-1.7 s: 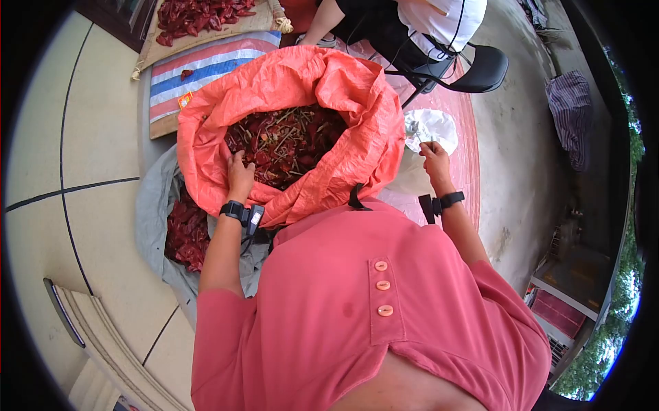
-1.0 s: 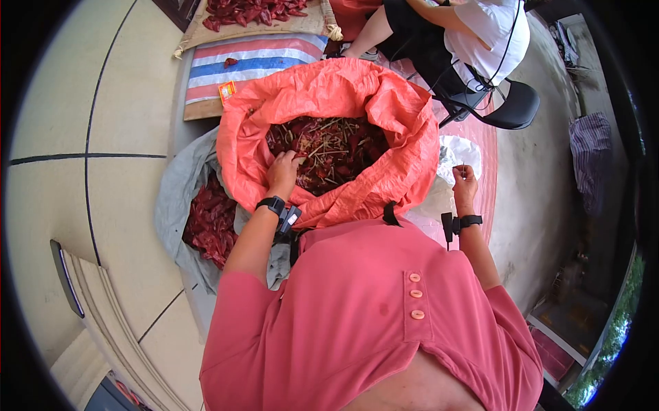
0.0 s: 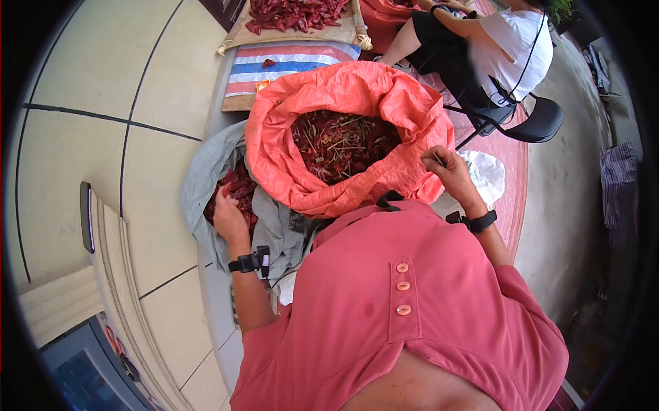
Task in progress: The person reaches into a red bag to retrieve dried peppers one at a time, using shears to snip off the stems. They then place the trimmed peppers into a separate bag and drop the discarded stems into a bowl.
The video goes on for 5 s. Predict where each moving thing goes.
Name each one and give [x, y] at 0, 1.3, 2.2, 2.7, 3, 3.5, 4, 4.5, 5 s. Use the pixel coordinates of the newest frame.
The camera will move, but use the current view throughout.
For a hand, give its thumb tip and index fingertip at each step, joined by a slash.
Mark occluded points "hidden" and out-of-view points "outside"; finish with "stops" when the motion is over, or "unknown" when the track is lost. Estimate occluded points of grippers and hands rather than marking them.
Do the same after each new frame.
small shears: [437, 159] [447, 179] [402, 117] [392, 134] [391, 134] [400, 141] [477, 159] [467, 170] [430, 159]
dried red pepper: hidden hidden [355, 124] [368, 138] [375, 150] [370, 155] hidden hidden hidden
left hand: [230, 198]/[223, 188] [330, 152]/[333, 150] [348, 126]/[353, 115] [383, 147]/[376, 120] [379, 143]/[379, 149] [373, 152]/[376, 156] [239, 201]/[229, 194] [317, 167]/[312, 160] [323, 157]/[319, 152]
right hand: [426, 163]/[425, 159] [439, 181]/[438, 179] [382, 127]/[380, 118] [375, 139]/[380, 133] [376, 135]/[381, 133] [385, 128]/[380, 138] [466, 157]/[467, 155] [459, 168]/[458, 163] [413, 157]/[410, 152]

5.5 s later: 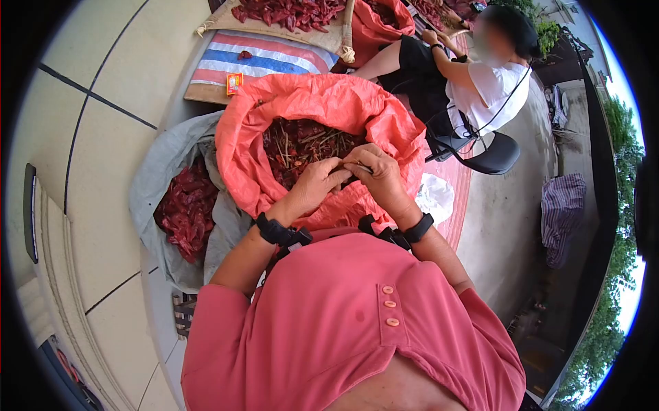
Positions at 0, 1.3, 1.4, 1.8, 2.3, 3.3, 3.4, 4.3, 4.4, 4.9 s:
small shears: [362, 167] [458, 189] [451, 189] [430, 198] [416, 186] [402, 167] [404, 165] [424, 196] [422, 195] [427, 216]
dried red pepper: hidden hidden hidden hidden [330, 168] [374, 177] [382, 189] hidden hidden hidden
left hand: [349, 174]/[347, 173] [192, 225]/[184, 216] [201, 212]/[193, 201] [302, 183]/[291, 182] [326, 170]/[330, 165] [373, 181]/[370, 178] [381, 192]/[379, 184] [241, 173]/[239, 162] [282, 163]/[280, 153] [285, 153]/[278, 155]
right hand: [348, 165]/[349, 160] [447, 184]/[448, 181] [441, 187]/[441, 184] [423, 194]/[420, 190] [398, 193]/[396, 182] [383, 165]/[384, 171] [388, 155]/[387, 168] [418, 197]/[418, 195] [415, 197]/[415, 195] [422, 214]/[421, 213]

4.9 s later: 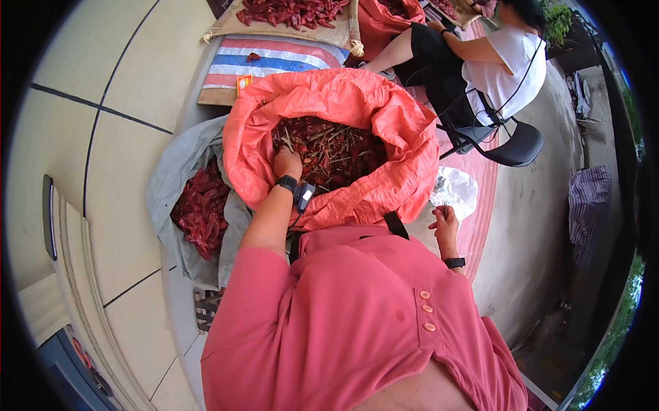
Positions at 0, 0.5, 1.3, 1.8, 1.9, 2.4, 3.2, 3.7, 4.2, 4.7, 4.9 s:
small shears: [444, 212] [431, 175] [383, 143] [388, 146] [384, 143] [381, 147] [382, 140] [377, 143] [376, 163] [367, 148] [378, 145]
bunch of dried peppers and stems: hidden [290, 161] [359, 153] [365, 148] [364, 145] [363, 151] [366, 141] [362, 145] [362, 151] [354, 144] [364, 143]
left hand: [295, 151]/[288, 153] [287, 163]/[287, 159] [356, 170]/[344, 154] [363, 160]/[351, 146] [362, 157]/[351, 145] [364, 175]/[364, 162] [367, 162]/[362, 149] [362, 173]/[347, 167] [360, 176]/[364, 178] [360, 158]/[353, 160] [364, 162]/[360, 157]
right hand: [438, 210]/[437, 209] [420, 172]/[420, 170] [360, 150]/[360, 146] [367, 143]/[370, 145] [362, 141]/[366, 143] [357, 154]/[364, 153] [363, 139]/[371, 139] [358, 146]/[362, 143] [356, 151]/[358, 152] [358, 145]/[370, 143] [366, 141]/[378, 139]

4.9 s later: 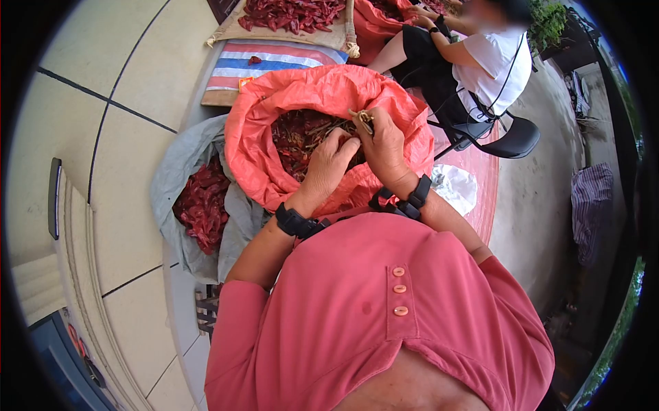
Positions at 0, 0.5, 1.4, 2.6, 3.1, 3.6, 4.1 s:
small shears: [368, 125] [369, 127] [368, 126] [443, 175] [435, 181] [431, 193] [445, 180]
left hand: [354, 141]/[352, 138] [351, 146]/[348, 137] [340, 135]/[337, 138] [232, 158]/[230, 148] [310, 151]/[306, 142] [316, 160]/[311, 153] [315, 150]/[303, 147]
right hand: [355, 121]/[367, 120] [355, 126]/[365, 128] [350, 126]/[353, 128] [439, 178]/[441, 173] [432, 187]/[437, 185] [431, 199]/[431, 199] [439, 178]/[442, 179]

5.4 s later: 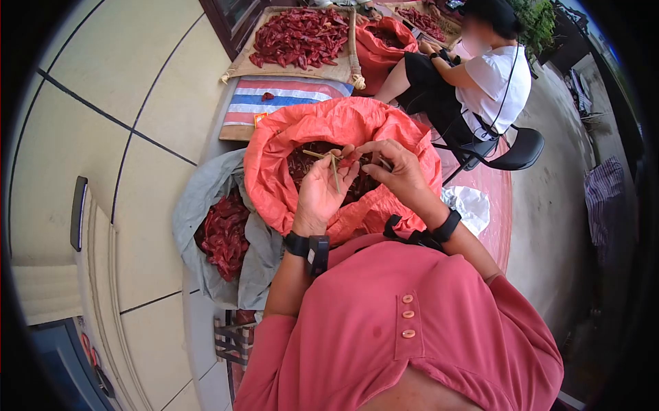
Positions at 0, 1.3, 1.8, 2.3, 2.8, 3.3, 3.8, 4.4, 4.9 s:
small shears: [383, 162] [375, 163] [378, 162] [374, 167] [364, 180] [379, 160] [388, 161] [450, 190] [451, 205]
dried red pepper piece: [350, 158] [345, 169] [351, 177] [346, 182] [353, 184] [365, 164] [360, 167] [437, 181] [441, 197]
long pale pepper stalk: [334, 172] [322, 168] [320, 167] [322, 168] [329, 171] [331, 177] [308, 170] [254, 213] [231, 233]
left hand: [326, 155]/[338, 151] [343, 172]/[342, 170] [343, 176]/[345, 178] [334, 180]/[340, 181] [343, 182]/[346, 187] [345, 191]/[351, 195] [315, 175]/[332, 174] [223, 225]/[209, 218] [365, 175]/[362, 167]
right hand: [367, 169]/[363, 153] [357, 167]/[353, 161] [358, 168]/[359, 169] [357, 174]/[353, 172] [360, 178]/[356, 172] [366, 158]/[365, 162] [370, 162]/[364, 161] [443, 174]/[440, 174] [446, 189]/[444, 192]

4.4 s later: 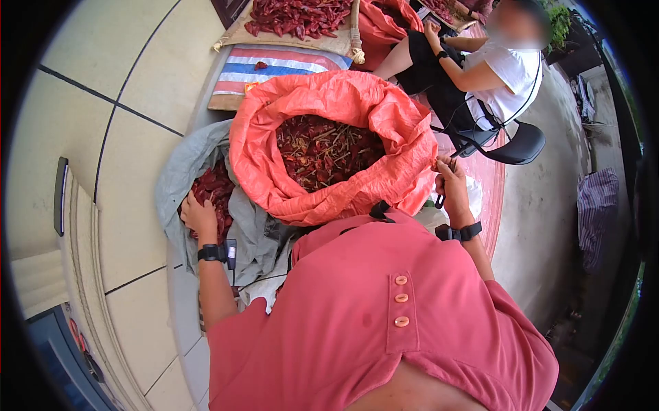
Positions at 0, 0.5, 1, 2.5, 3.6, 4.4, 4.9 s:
small shears: [447, 179] [447, 195] [460, 201] [429, 179] [463, 177] [459, 192] [422, 245]
dried red pepper piece: [435, 167] [436, 185] [446, 185] hidden hidden hidden hidden
long pale pepper stalk: [237, 189] [214, 208] [214, 208] [214, 208] [214, 208] [214, 208] hidden
dried red pepper: hidden hidden [353, 160] [344, 162] [442, 158] hidden hidden
left hand: [206, 200]/[191, 193] [357, 154]/[355, 145] [352, 163]/[353, 154] [343, 169]/[340, 164] [340, 169]/[346, 155] [358, 137]/[352, 142] [341, 144]/[347, 149]
right hand: [441, 161]/[438, 161] [443, 177]/[440, 180] [455, 186]/[454, 189] [414, 179]/[414, 172] [450, 166]/[451, 170] [451, 184]/[452, 184] [425, 238]/[418, 239]

